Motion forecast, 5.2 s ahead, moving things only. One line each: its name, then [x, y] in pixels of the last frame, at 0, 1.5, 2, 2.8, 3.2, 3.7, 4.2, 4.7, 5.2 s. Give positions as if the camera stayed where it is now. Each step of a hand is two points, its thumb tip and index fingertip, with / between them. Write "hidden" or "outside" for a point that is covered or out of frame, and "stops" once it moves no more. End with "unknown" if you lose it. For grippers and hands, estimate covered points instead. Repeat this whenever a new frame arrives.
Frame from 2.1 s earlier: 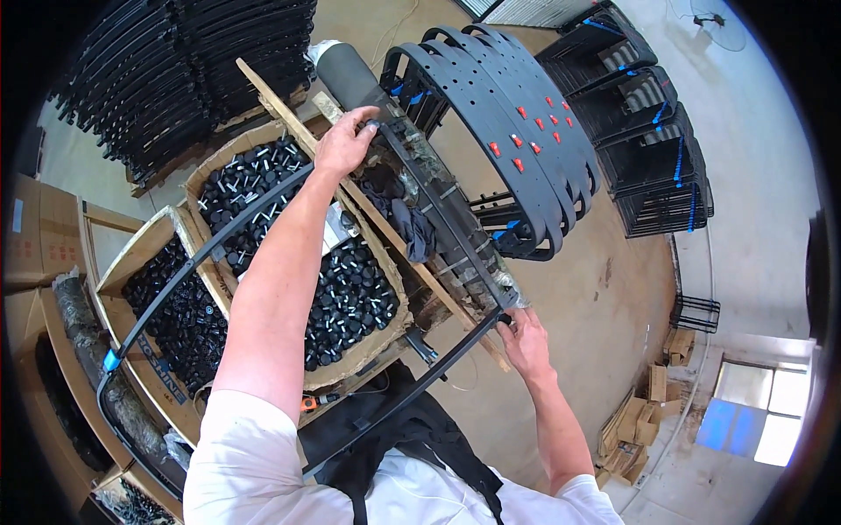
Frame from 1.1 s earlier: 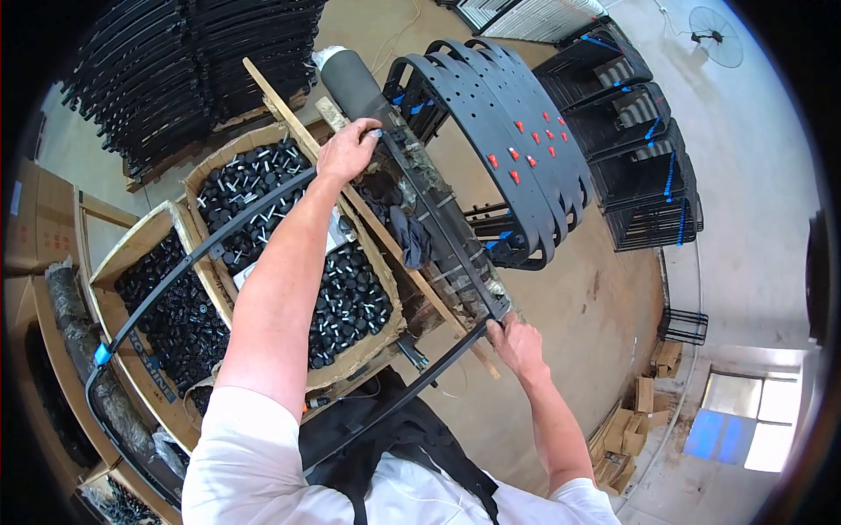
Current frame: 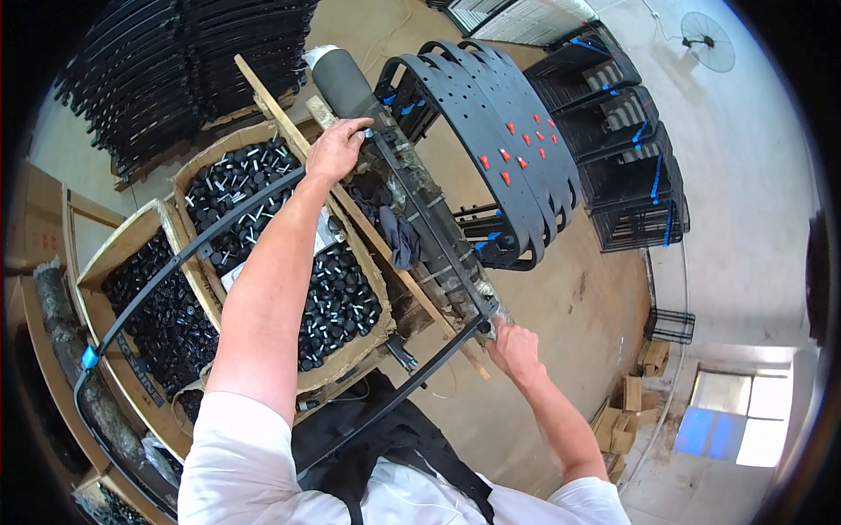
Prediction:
black metal tube frame with blue clips: [192, 247] [192, 249] [201, 243] [188, 257] [190, 256] [193, 249] [199, 244] [202, 226] [188, 251]
left hand: [365, 131]/[371, 120] [334, 105]/[306, 90] [375, 128]/[344, 117] [369, 144]/[348, 137] [368, 145]/[353, 137] [379, 138]/[359, 134] [376, 142]/[360, 134] [368, 136]/[347, 130] [365, 143]/[360, 119]
right hand: [498, 344]/[502, 338] [480, 323]/[494, 334] [481, 324]/[496, 330] [406, 197]/[411, 209] [386, 170]/[400, 182] [396, 153]/[418, 131] [431, 273]/[457, 234] [414, 266]/[424, 222] [447, 275]/[452, 245]

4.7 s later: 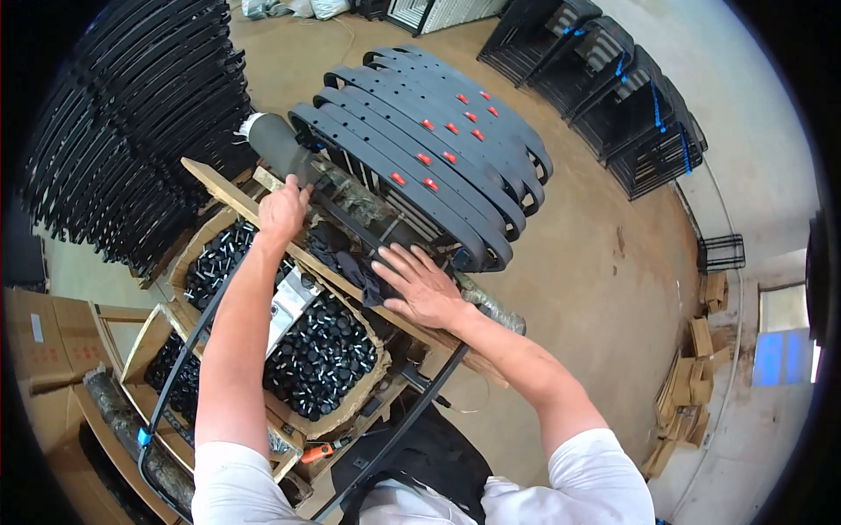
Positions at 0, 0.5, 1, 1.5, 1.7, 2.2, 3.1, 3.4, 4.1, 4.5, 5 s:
black metal tube frame with blue clips: [210, 310] [197, 338] [190, 337] stops
black threaded foot knob: hidden hidden hidden hidden hidden hidden [321, 455] [289, 455] [183, 316] [184, 324] [173, 316]
black threaded foot knob: hidden hidden hidden hidden hidden hidden [327, 466] [325, 479] [327, 511] [330, 504] [344, 490]
left hand: [312, 189]/[294, 190] [307, 199]/[294, 179] [294, 431]/[292, 426] [362, 445]/[358, 439] [354, 445]/[351, 437] [348, 439]/[346, 433] [316, 464]/[341, 459] [325, 488]/[315, 466] [334, 514]/[322, 504] [335, 506]/[322, 497] [354, 494]/[337, 484]
right hand: [388, 300]/[382, 256] [426, 299]/[422, 267] [411, 295]/[400, 286] [273, 241]/[259, 234] [281, 228]/[269, 227] [268, 247]/[255, 226] [330, 464]/[320, 447] [296, 463]/[278, 445] [189, 319]/[175, 310] [189, 326]/[180, 318] [171, 325]/[176, 304]

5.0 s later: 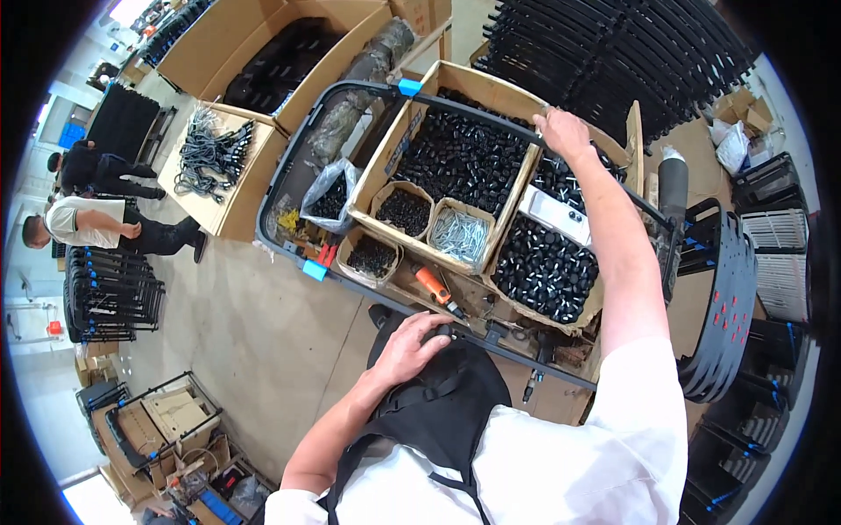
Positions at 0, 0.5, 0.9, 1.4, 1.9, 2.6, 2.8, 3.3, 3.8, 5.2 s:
black threaded foot knob: [444, 329] [469, 332] [468, 323] hidden hidden hidden hidden hidden hidden hidden
left hand: [446, 341]/[446, 320] [475, 353]/[481, 334] [476, 341]/[479, 322] [480, 334]/[484, 325] [483, 332]/[491, 328] [486, 336]/[498, 327] [492, 339]/[499, 330] [473, 337]/[486, 326] [486, 340]/[491, 314] [483, 341]/[484, 323]
right hand: [537, 119]/[549, 121] [544, 128]/[550, 127] [542, 123]/[551, 116] [545, 122]/[552, 112] [539, 115]/[557, 117] [569, 141]/[573, 131] [562, 130]/[559, 118] [564, 136]/[563, 128] [564, 133]/[566, 126] [558, 139]/[557, 126]

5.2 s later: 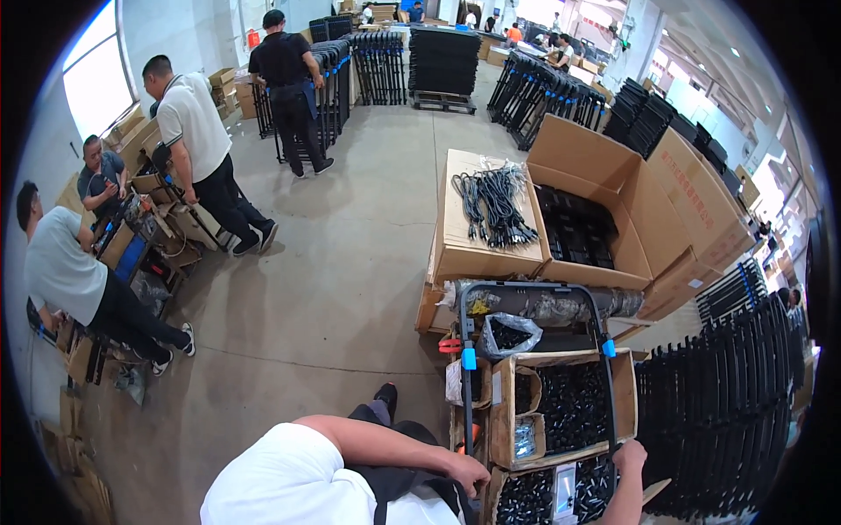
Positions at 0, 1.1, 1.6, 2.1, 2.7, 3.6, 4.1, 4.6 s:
left hand: [468, 499]/[477, 492] [478, 501]/[478, 502] [469, 500]/[491, 486] [464, 488]/[489, 486] [464, 441]/[485, 432] [307, 368]/[307, 368] [364, 362]/[367, 363] [332, 382]/[334, 384]
right hand: [617, 457]/[625, 450] [618, 444]/[623, 446] [618, 442]/[622, 445] [555, 461]/[565, 454] [480, 497]/[503, 506] [479, 513]/[486, 520] outside [481, 516]/[496, 514]

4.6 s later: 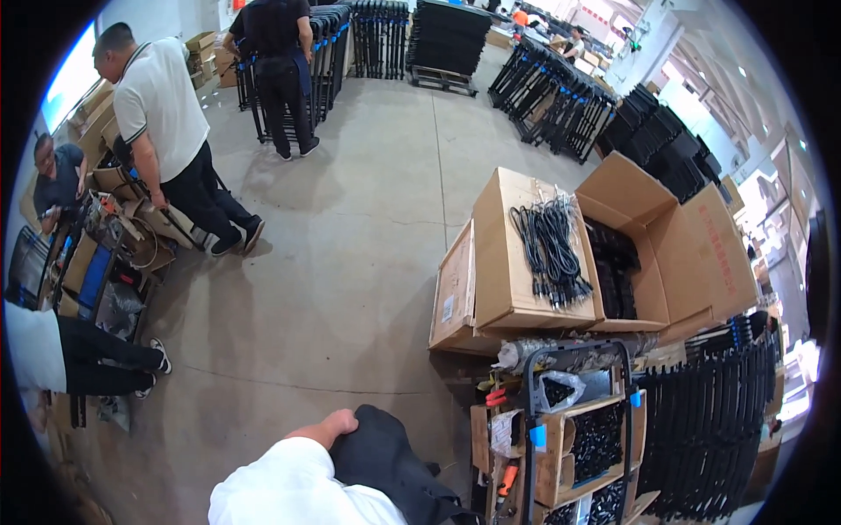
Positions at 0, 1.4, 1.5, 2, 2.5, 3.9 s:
black power cord with white wire ends: [528, 249] [528, 249] [528, 249] [517, 246] [531, 245] [469, 337]
left hand: [353, 424]/[352, 423] [395, 393]/[391, 393] [420, 361]/[418, 362] [513, 251]/[502, 252] [536, 229]/[534, 233] [450, 353]/[447, 376]
right hand: outside outside outside outside [575, 471]/[575, 469] [506, 298]/[489, 304]

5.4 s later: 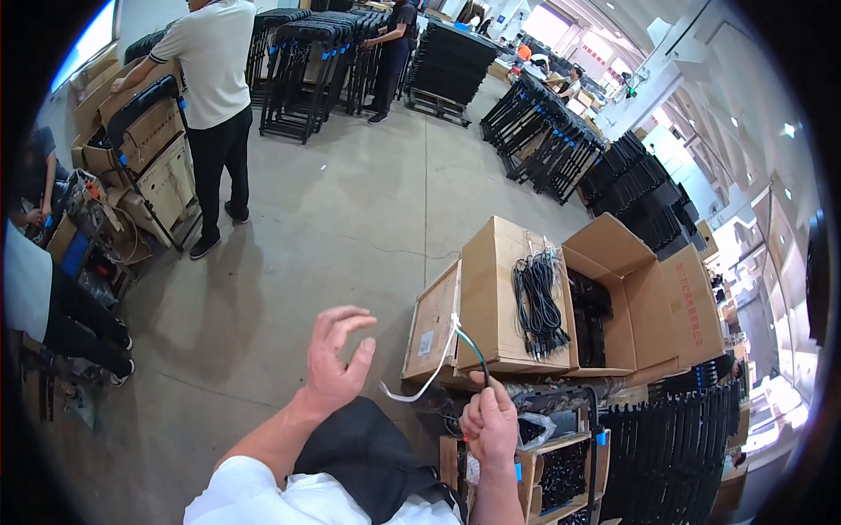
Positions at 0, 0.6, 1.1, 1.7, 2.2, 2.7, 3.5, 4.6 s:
black power cord with white wire ends: [486, 381] [466, 437] [461, 451] [455, 463] [451, 458] [464, 454] [458, 450] [458, 449]
left hand: [372, 343]/[371, 318] [461, 390]/[470, 392] [450, 438]/[458, 427] [469, 444]/[469, 437] [469, 430]/[469, 433] [484, 428]/[480, 436] stops
right hand: [487, 390]/[475, 375] [469, 452]/[467, 437] [470, 466]/[467, 452] [461, 478]/[456, 467] [456, 472]/[449, 464] [464, 462]/[457, 455] [461, 456]/[453, 450] [458, 451]/[450, 447]

